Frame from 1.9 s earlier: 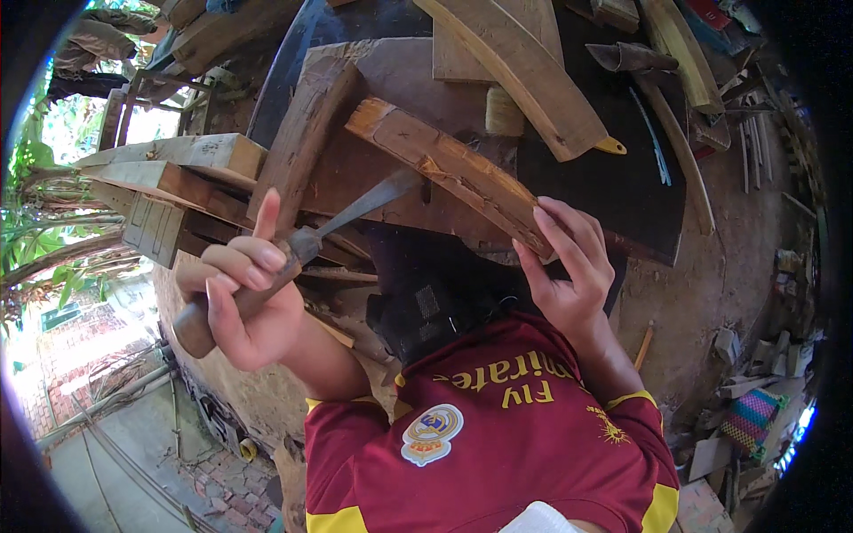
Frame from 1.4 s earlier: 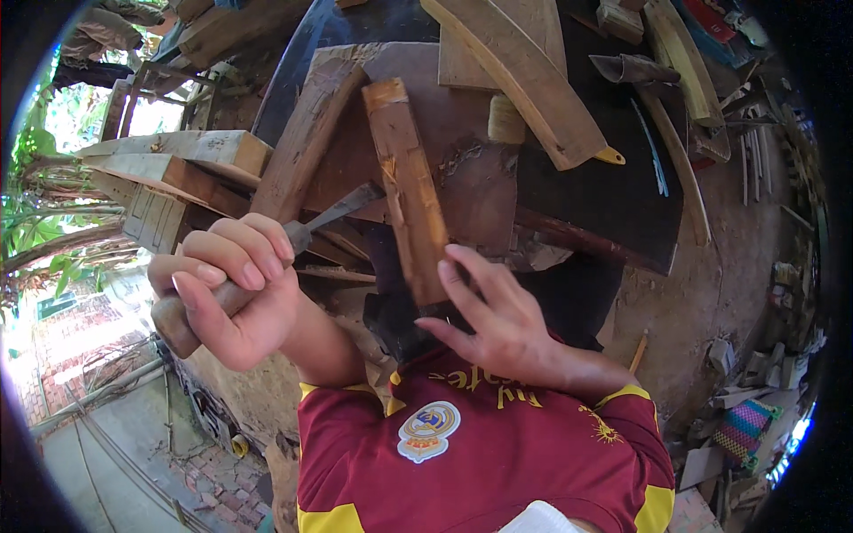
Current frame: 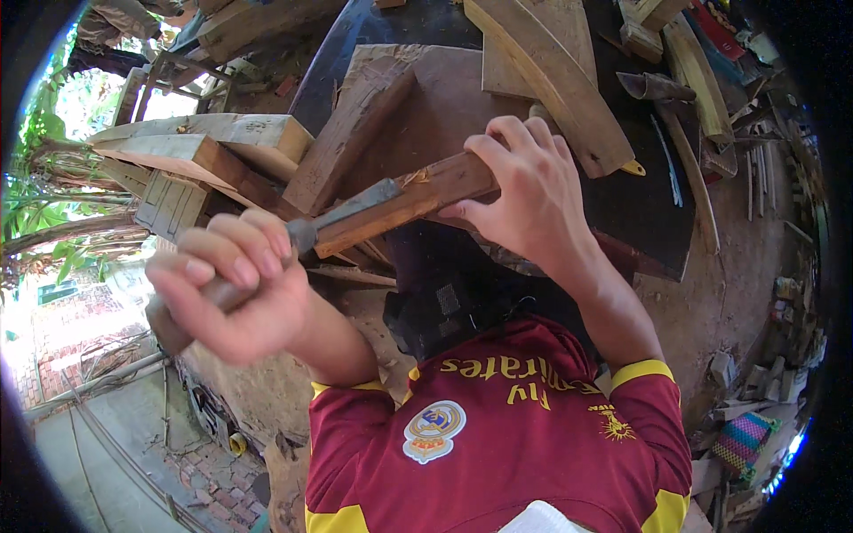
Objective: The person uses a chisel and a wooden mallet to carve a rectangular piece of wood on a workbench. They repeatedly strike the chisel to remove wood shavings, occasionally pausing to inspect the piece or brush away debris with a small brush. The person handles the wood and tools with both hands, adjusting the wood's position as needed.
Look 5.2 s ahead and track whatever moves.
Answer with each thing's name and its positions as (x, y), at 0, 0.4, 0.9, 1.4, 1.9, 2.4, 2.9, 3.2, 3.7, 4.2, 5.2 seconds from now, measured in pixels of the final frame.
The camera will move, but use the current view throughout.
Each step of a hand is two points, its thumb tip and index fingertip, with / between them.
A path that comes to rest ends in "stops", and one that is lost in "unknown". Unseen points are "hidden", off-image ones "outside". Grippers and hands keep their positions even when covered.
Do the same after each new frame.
wood-handled chisel: (296, 240) (324, 190) (277, 189) (354, 183) (460, 106) (455, 82) (437, 95) (442, 99) (443, 100) (488, 77) (607, 140)
rectangular reddish wood workpiece: (420, 193) (426, 193) (444, 210) (451, 172) (448, 174) (449, 177) (444, 178) (443, 177) (442, 178) (457, 176) (464, 169)
curved wooden block mallet: (557, 80) (557, 80) (557, 80) (557, 80) (557, 80) (557, 80) (557, 80) (557, 80) (557, 80) (557, 80) (722, 200)
left hand: (143, 298)/(194, 269) (188, 140)/(221, 161) (106, 196)/(159, 184) (146, 199)/(211, 190) (502, 86)/(450, 29) (500, 52)/(433, 13) (470, 40)/(399, 27) (473, 41)/(400, 34) (475, 42)/(419, 42) (556, 54)/(520, 72) (645, 149)/(635, 130)
right hand: (462, 206)/(478, 149) (456, 214)/(483, 158) (493, 242)/(529, 192) (494, 208)/(528, 171) (498, 212)/(528, 166) (496, 216)/(524, 165) (496, 217)/(522, 165) (493, 217)/(522, 166) (492, 217)/(521, 166) (517, 215)/(536, 170) (672, 241)/(706, 200)

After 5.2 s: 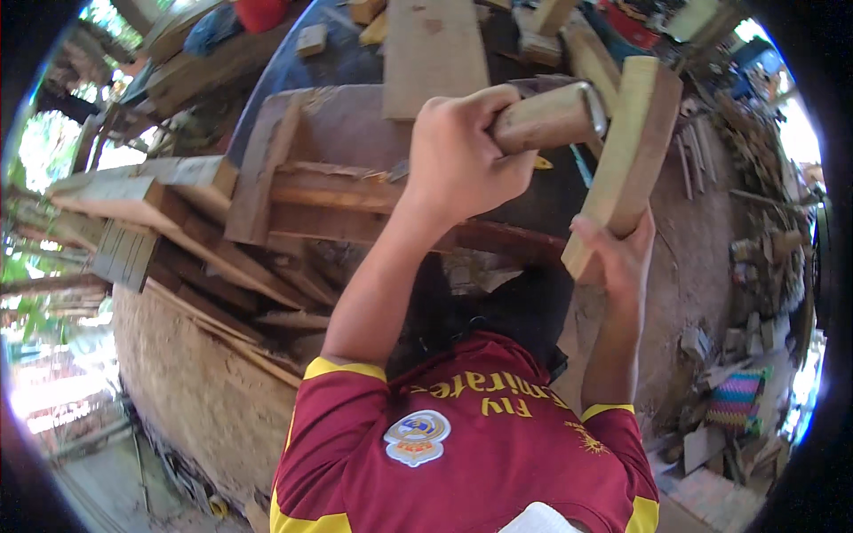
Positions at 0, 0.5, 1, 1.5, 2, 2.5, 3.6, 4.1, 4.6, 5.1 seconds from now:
wood-handled chisel: (490, 136) (496, 154) (472, 136) (342, 86) (396, 79) (458, 97) (501, 140) (496, 153) (486, 163) (323, 87)
curved wooden block mallet: (626, 167) (734, 243) (725, 256) (721, 248) (731, 217) (761, 201) (789, 287) (762, 296) (710, 255) (695, 250)
left hand: (528, 135)/(516, 120) (544, 155)/(536, 135) (519, 133)/(512, 114) (399, 68)/(384, 80) (437, 68)/(426, 82) (500, 83)/(483, 92) (551, 139)/(538, 117) (541, 161)/(532, 143) (527, 172)/(520, 156) (382, 60)/(363, 77)
right hand: (586, 219)/(616, 176) (674, 267)/(739, 252) (671, 280)/(737, 267) (662, 280)/(725, 261) (663, 248)/(733, 229) (749, 186)/(781, 181) (796, 254)/(817, 265) (758, 275)/(789, 285) (680, 264)/(735, 257) (651, 276)/(705, 262)

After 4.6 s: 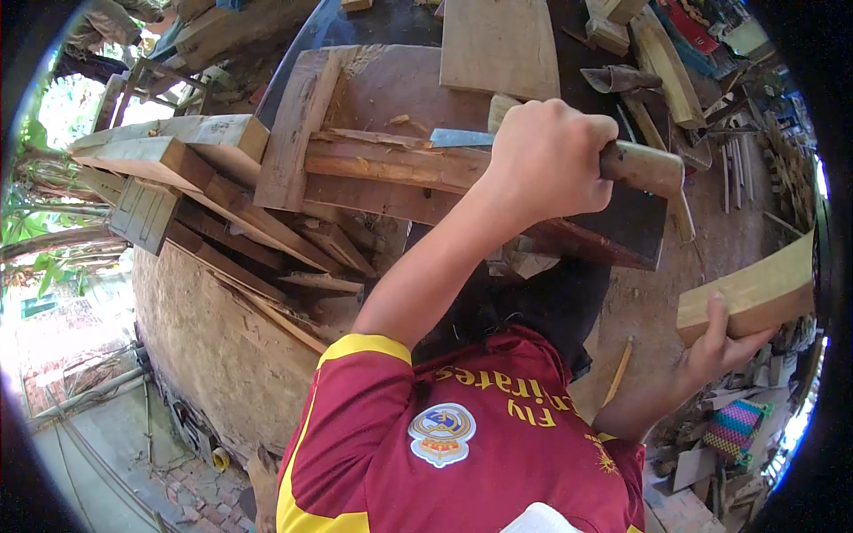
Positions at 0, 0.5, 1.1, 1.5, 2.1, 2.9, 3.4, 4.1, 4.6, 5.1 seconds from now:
wood-handled chisel: (553, 151) (382, 40) (381, 49) (479, 43) (554, 109) (556, 138) (549, 146) (293, 73) (402, 165) (343, 107)
rectangular reddish wood workpiece: (413, 165) (413, 165) (413, 165) (413, 165) (413, 165) (413, 165) (413, 165) (413, 165) (459, 172) (389, 165)
curved wooden block mallet: (753, 293) (739, 282) (732, 275) (783, 287) (815, 293) (705, 202) (685, 201) (548, 237) (579, 221) (601, 234)
left hand: (595, 169)/(591, 150) (459, 18)/(435, 34) (449, 27)/(425, 48) (523, 40)/(514, 50) (607, 103)/(585, 86) (603, 153)/(597, 134) (593, 166)/(588, 149) (376, 83)/(344, 91) (448, 184)/(430, 158) (395, 98)/(349, 102)
right hand: (723, 292)/(773, 298) (693, 297)/(744, 294) (680, 294)/(734, 290) (788, 279)/(816, 277) unknown

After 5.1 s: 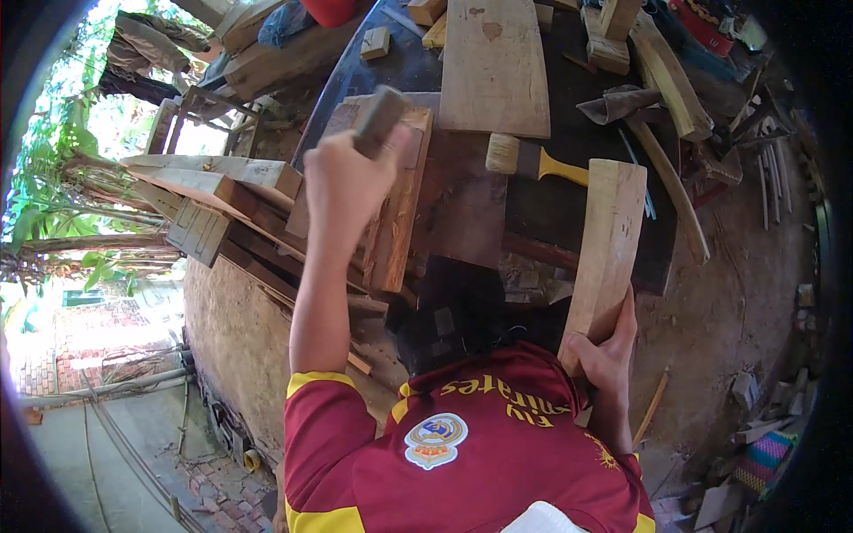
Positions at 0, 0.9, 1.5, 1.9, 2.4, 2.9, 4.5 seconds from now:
wood-handled chisel: (360, 153) (296, 145) (303, 134) (293, 142) (275, 142) (263, 153) (264, 133)
rectangular reddish wood workpiece: (397, 203) (388, 198) (388, 198) (385, 199) (359, 195) stops
curved wooden block mallet: (606, 260) (587, 251) (490, 235) (458, 235) (436, 249) (437, 247) (433, 275)
left hand: (402, 144)/(366, 148) (307, 106)/(298, 135) (334, 95)/(316, 125) (317, 101)/(304, 129) (294, 102)/(283, 128) (274, 110)/(262, 138) (281, 92)/(269, 117)
right hand: (576, 334)/(614, 269) (563, 329)/(597, 260) (502, 318)/(519, 227) (467, 314)/(480, 230) (441, 323)/(453, 241) (443, 320)/(455, 237) (449, 353)/(447, 269)

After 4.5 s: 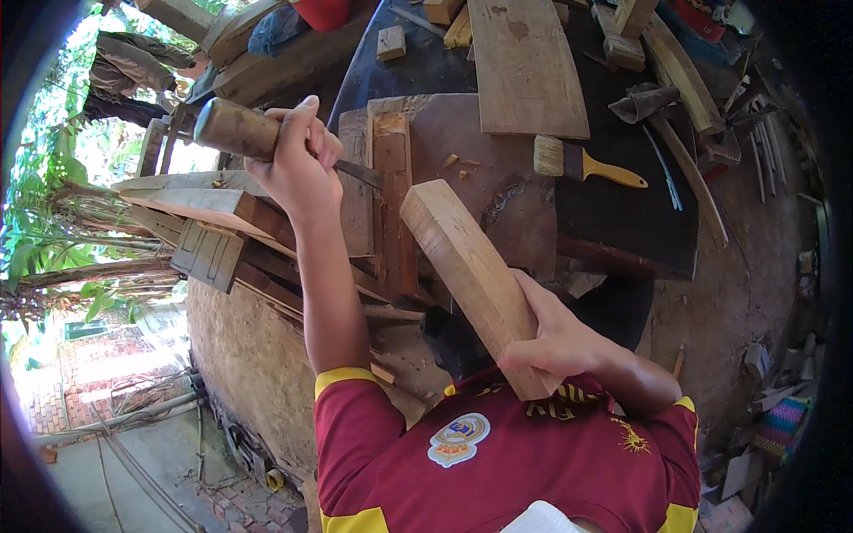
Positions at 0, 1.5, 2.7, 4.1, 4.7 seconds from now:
wood-handled chisel: (293, 147) (338, 117) (461, 127) (478, 155) (484, 158)
curved wooden block mallet: (477, 282) hidden (730, 69) (799, 203) (624, 132)
left hand: (310, 100)/(298, 128) (374, 86)/(365, 101) (503, 106)/(486, 107) (519, 146)/(507, 141) (521, 161)/(506, 149)

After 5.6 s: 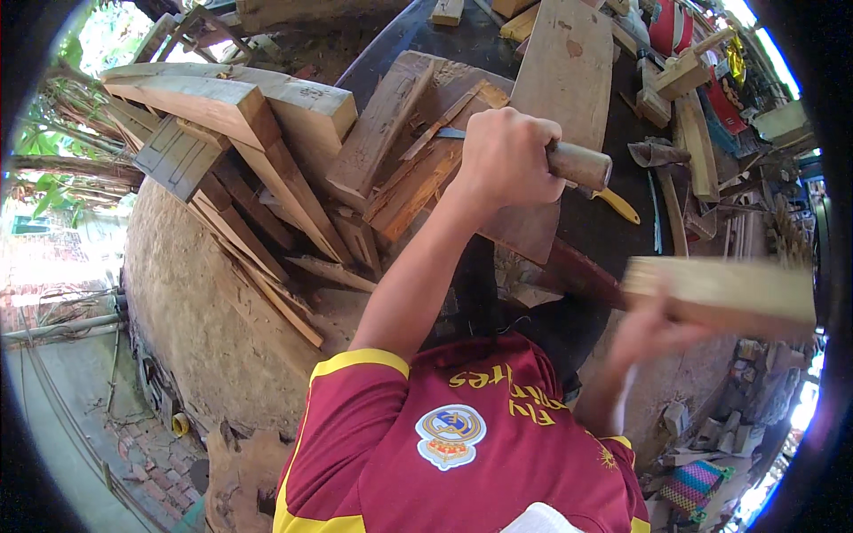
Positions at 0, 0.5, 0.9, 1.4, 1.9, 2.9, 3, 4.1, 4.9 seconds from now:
wood-handled chisel: (517, 149) (513, 164) (419, 210) (338, 232) (356, 237) (353, 239) (357, 238) (379, 263) (335, 90)
rectangular reddish wood workpiece: (429, 167) (429, 167) (429, 167) (429, 167) (429, 154) (435, 146) (435, 146) (435, 136) (439, 119)
curved wooden block mallet: (720, 293) (667, 231) (602, 155) (611, 132) (610, 131) (610, 131) (610, 131) (610, 131) (593, 119)
long thin wood splinter: (440, 123) (440, 123) (440, 123) (440, 123) (436, 134) (617, 24) (546, 39) (497, 77) (497, 77)
left hand: (551, 166)/(544, 153) (543, 189)/(539, 170) (496, 157)/(476, 163) (372, 214)/(355, 230) (391, 217)/(374, 207) (392, 223)/(371, 215) (398, 226)/(377, 219) (414, 237)/(398, 252) (355, 45)/(339, 72)
right hand: (674, 266)/(723, 279) (609, 278)/(669, 259) (612, 233)/(641, 175) (560, 114)/(553, 86) (471, 96)/(470, 72) (606, 38)/(608, 33) (581, 49)/(581, 40) (427, 235)/(441, 178) (614, 167)/(648, 136)

